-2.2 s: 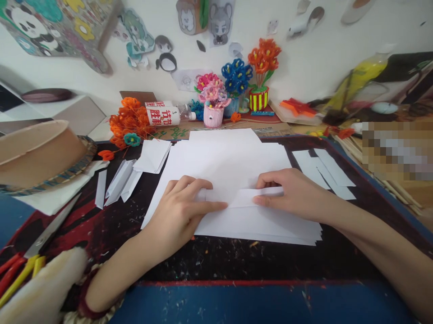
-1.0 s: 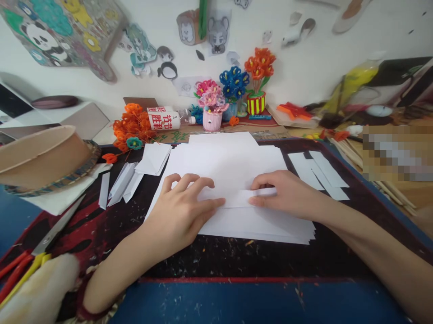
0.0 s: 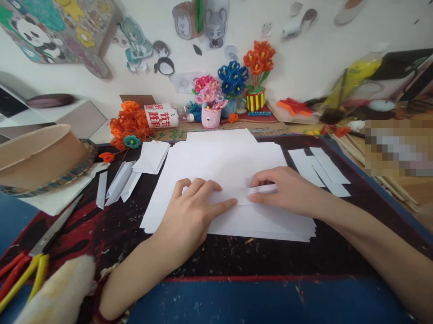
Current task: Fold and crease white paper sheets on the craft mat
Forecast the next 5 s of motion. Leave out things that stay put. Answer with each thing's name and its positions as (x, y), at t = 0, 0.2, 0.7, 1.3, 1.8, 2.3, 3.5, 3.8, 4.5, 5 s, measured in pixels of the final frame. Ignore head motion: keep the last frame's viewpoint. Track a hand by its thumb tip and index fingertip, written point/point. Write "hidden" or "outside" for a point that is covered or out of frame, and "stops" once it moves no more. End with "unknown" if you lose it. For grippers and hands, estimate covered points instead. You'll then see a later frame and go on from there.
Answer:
left hand: (211, 205)/(236, 202) (210, 206)/(238, 203) (214, 210)/(239, 203) (219, 213)/(246, 202) (221, 213)/(253, 201) (215, 216)/(252, 202) (187, 210)/(219, 210) (185, 209)/(216, 211) (180, 212)/(208, 212) (176, 211)/(200, 212)

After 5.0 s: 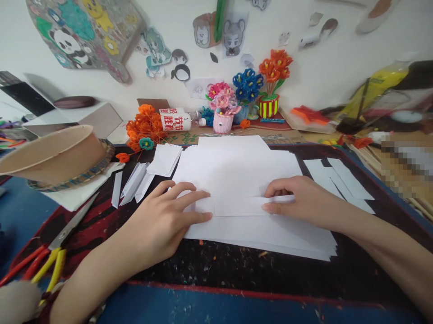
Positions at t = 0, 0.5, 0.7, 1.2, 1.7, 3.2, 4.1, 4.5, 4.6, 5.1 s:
left hand: (190, 215)/(213, 218) (178, 215)/(197, 219) (174, 217)/(185, 222) (222, 225)/(249, 214) (240, 221)/(266, 215) (238, 220)/(257, 224) (237, 221)/(248, 229) (234, 223)/(253, 228) (234, 223)/(252, 226) (209, 210)/(216, 226)
right hand: (265, 206)/(266, 205) (265, 206)/(267, 206) (265, 207)/(267, 206) (264, 206)/(264, 204) (265, 206)/(266, 205) (266, 207)/(267, 205) (283, 211)/(278, 184) (302, 202)/(288, 180) (274, 223)/(250, 207) (277, 230)/(250, 214)

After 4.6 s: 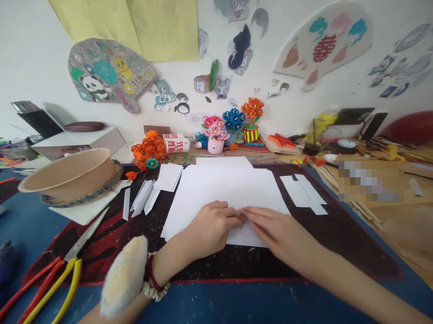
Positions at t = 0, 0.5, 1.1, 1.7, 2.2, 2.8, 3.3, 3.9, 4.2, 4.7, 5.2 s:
left hand: (230, 225)/(243, 228) (211, 215)/(216, 229) (237, 220)/(228, 231) (231, 224)/(221, 231) (204, 227)/(191, 235) (230, 217)/(225, 223) (229, 219)/(230, 208) (229, 218)/(225, 210) (221, 215)/(218, 209) (221, 224)/(218, 209) (219, 222)/(217, 211)
right hand: (259, 222)/(242, 212) (261, 227)/(242, 218) (263, 228)/(240, 218) (263, 230)/(242, 220) (263, 231)/(242, 221) (264, 227)/(241, 223) (239, 224)/(249, 225) (245, 215)/(244, 209) stops

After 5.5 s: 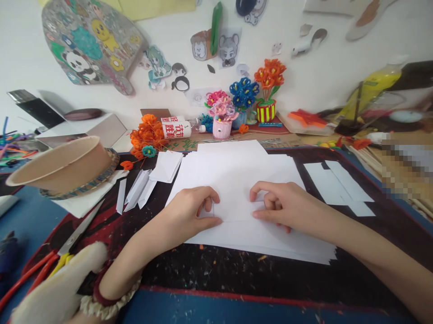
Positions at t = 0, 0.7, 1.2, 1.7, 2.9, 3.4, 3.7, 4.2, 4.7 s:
left hand: (219, 220)/(217, 207) (231, 218)/(239, 219) (229, 220)/(234, 221) (230, 222)/(231, 223) (229, 220)/(233, 222) (227, 221)/(234, 219) (229, 219)/(236, 220) (229, 220)/(234, 218) (247, 224)/(238, 224)
right hand: (255, 214)/(255, 207) (249, 220)/(258, 214) (234, 226)/(254, 234) (248, 226)/(270, 236) (301, 224)/(332, 240) (257, 206)/(264, 219) (241, 208)/(233, 205) (248, 219)/(251, 215) (250, 218)/(253, 214)

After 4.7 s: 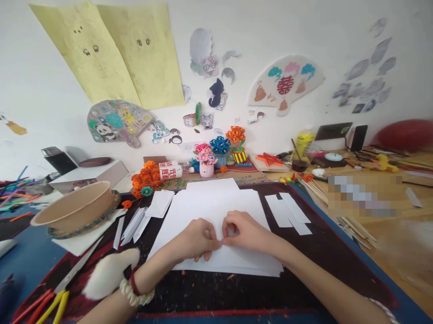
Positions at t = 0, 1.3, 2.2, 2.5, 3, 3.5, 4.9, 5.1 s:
folded white paper sheet: (221, 237) (218, 235) (218, 236) (215, 237) (216, 238) (211, 233) (211, 233) (212, 228)
left hand: (222, 248)/(215, 249) (190, 232)/(188, 236) (211, 235)/(203, 234) (200, 238)/(193, 242) (205, 229)/(199, 244) (175, 227)/(171, 234) (214, 265)/(217, 249) (221, 253)/(221, 241)
right hand: (225, 245)/(227, 240) (228, 245)/(228, 242) (230, 244)/(225, 239) (230, 244)/(223, 235) (230, 244)/(222, 236) (237, 207)/(233, 206) (243, 208)/(237, 207) (231, 226)/(224, 225)

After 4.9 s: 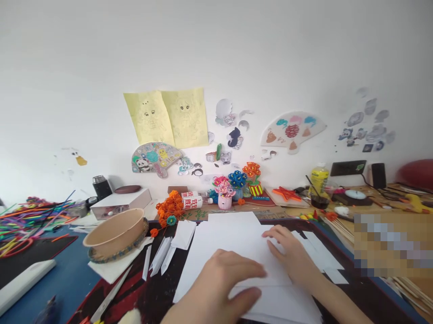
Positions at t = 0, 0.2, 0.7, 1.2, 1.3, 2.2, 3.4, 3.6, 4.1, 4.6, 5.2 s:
folded white paper sheet: (240, 268) (240, 262) (246, 274) (249, 275) (249, 275) (252, 276) (242, 275) stops
left hand: (247, 305)/(248, 286) (253, 293)/(251, 278) (243, 283)/(247, 282) (255, 285)/(247, 295) (256, 285)/(248, 296) (241, 290)/(231, 296) (230, 252)/(227, 268) (228, 251)/(226, 266) stops
right hand: (270, 243)/(263, 242) (260, 262)/(253, 261) (256, 286)/(254, 282) (258, 285)/(254, 282) (258, 285)/(253, 280) (262, 282)/(244, 259) (246, 293)/(256, 297) (246, 292)/(257, 299) (252, 292)/(261, 300) (266, 292)/(280, 302) (294, 291)/(314, 302)

